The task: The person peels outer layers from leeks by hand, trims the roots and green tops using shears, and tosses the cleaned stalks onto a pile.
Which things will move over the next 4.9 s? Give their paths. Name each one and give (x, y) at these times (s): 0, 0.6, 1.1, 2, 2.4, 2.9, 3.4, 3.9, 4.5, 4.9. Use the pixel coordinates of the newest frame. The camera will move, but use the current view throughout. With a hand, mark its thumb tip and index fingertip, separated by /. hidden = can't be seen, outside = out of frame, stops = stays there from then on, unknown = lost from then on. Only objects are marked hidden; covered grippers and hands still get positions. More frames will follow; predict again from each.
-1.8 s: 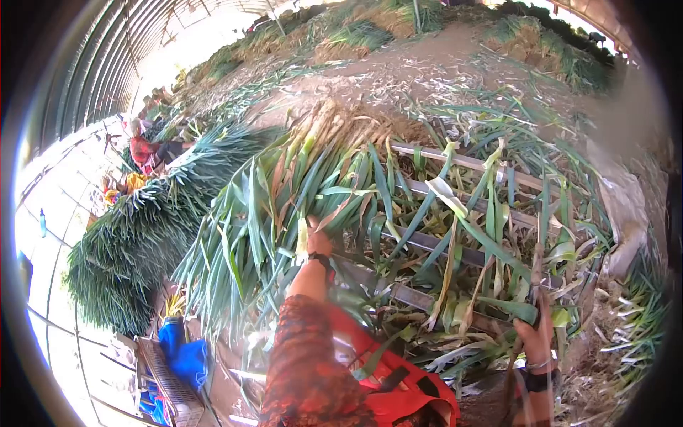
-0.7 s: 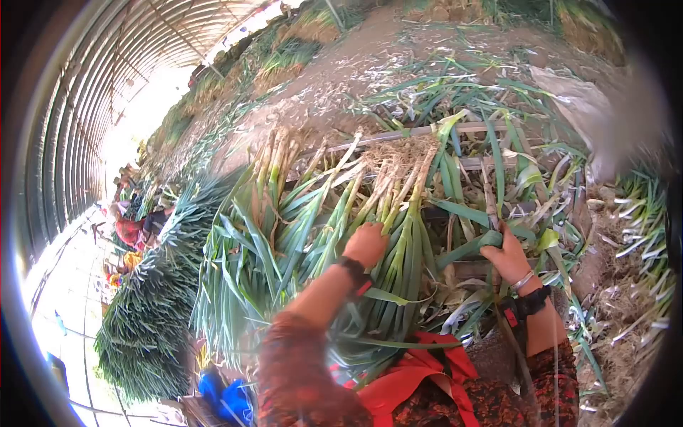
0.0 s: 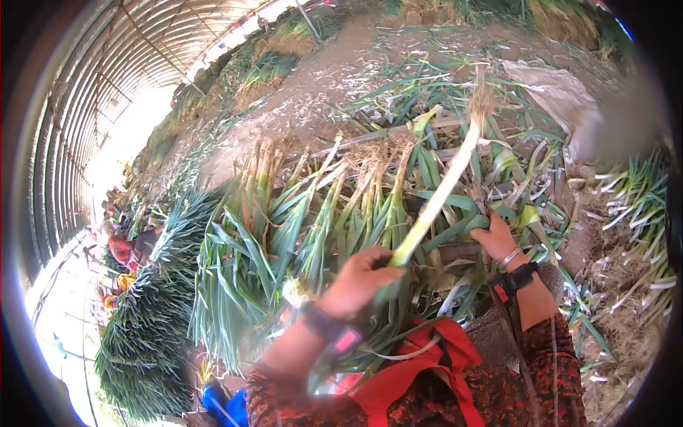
metal trimming tool with dark handle: (481, 208) (438, 300) (442, 254) (438, 313) (436, 304) (449, 234) (442, 242) (469, 242) (425, 312) (420, 221)
leek with thick pale stalk: (425, 221) (413, 239) (410, 243) (417, 250) (413, 253) (414, 249) (427, 254) (415, 297) stops
leek with long green leaves: (396, 197) (396, 197) (396, 197) (396, 197) (396, 197) (396, 197) (396, 197) (396, 197) (394, 249) (394, 250)
left hand: (401, 270)/(400, 262) (418, 268)/(409, 265) (419, 269)/(409, 265) (413, 283)/(399, 261) (412, 281)/(399, 262) (409, 272)/(403, 257) (409, 284)/(403, 265) (397, 235)/(383, 218) (393, 292)/(373, 271) (395, 299)/(374, 278)
right hand: (475, 231)/(486, 208) (448, 336)/(454, 307) (444, 276)/(455, 263) (450, 347)/(458, 327) (447, 336)/(456, 317) (450, 268)/(461, 255) (452, 267)/(462, 252) (472, 267)/(489, 241) (440, 345)/(449, 318) (429, 250)/(435, 245)

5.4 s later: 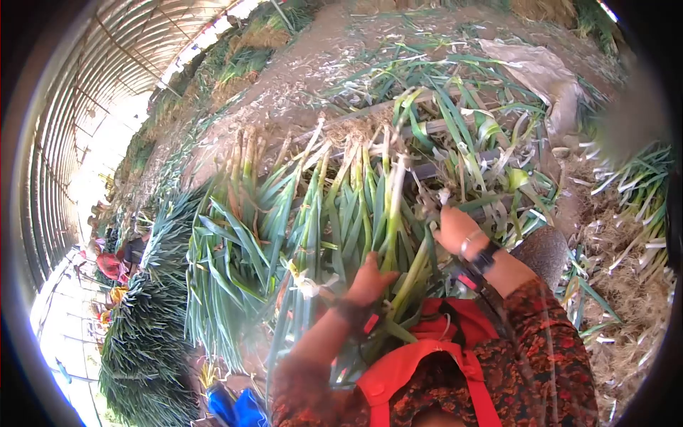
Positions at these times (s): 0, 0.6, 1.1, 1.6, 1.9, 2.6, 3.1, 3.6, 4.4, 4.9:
metal trimming tool with dark handle: (429, 205) (460, 207) (398, 256) (382, 224) (376, 190) (406, 197) (447, 220) (430, 240) (420, 214) (431, 251)
leek with long green leaves: (393, 222) (417, 259) stops
leek with loose pale skin: hidden (359, 186) (360, 208) (359, 206) (360, 210) (360, 209) (354, 196) stops
leek with slender white stalk: hidden (388, 179) (388, 179) (388, 179) (388, 179) (388, 179) (388, 176) (401, 202) (398, 204) (398, 208)
left hand: (396, 273)/(376, 255) (368, 212)/(357, 209) (369, 242)/(359, 236) (370, 242)/(362, 235) (365, 237)/(364, 234) (355, 238)/(355, 235) (392, 190)/(381, 184) (408, 230)/(397, 225) (393, 223)/(387, 224) (387, 229)/(384, 214)
right hand: (436, 243)/(444, 222) (463, 234)/(473, 216) (417, 285)/(422, 260) (400, 248)/(404, 226) (390, 216)/(395, 199) (419, 229)/(426, 210) (455, 248)/(464, 227) (445, 273)/(453, 249) (432, 240)/(439, 222) (447, 278)/(449, 253)

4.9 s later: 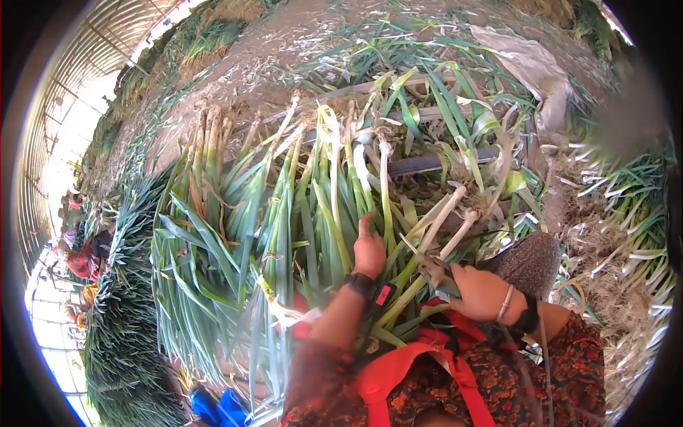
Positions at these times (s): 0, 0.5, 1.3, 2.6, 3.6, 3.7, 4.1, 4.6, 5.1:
metal trimming tool with dark handle: (432, 269) (411, 199) (397, 222) (349, 140) (424, 206) (432, 210) (442, 210) (443, 213) (443, 268)
leek with loose pale skin: (335, 197) (335, 197) (335, 197) (326, 181) (322, 155) (330, 148) (346, 141) outside (398, 213)
leek with slender white stalk: (386, 208) (392, 203) (390, 186) (390, 186) (390, 186) (390, 186) (390, 186) (390, 186) hidden
left hand: (375, 234)/(372, 216) (403, 237)/(387, 232) (382, 230)/(373, 225) (335, 206)/(330, 207) (332, 162)/(332, 166) (337, 156)/(333, 158) (360, 152)/(349, 151) outside (391, 242)/(383, 231)
right hand: (449, 302)/(451, 272) (423, 216)/(431, 206) (419, 245)/(425, 228) (364, 162)/(366, 161) (440, 241)/(447, 214) (445, 242)/(453, 215) (449, 244)/(457, 215) (452, 244)/(461, 229) (456, 297)/(462, 274)

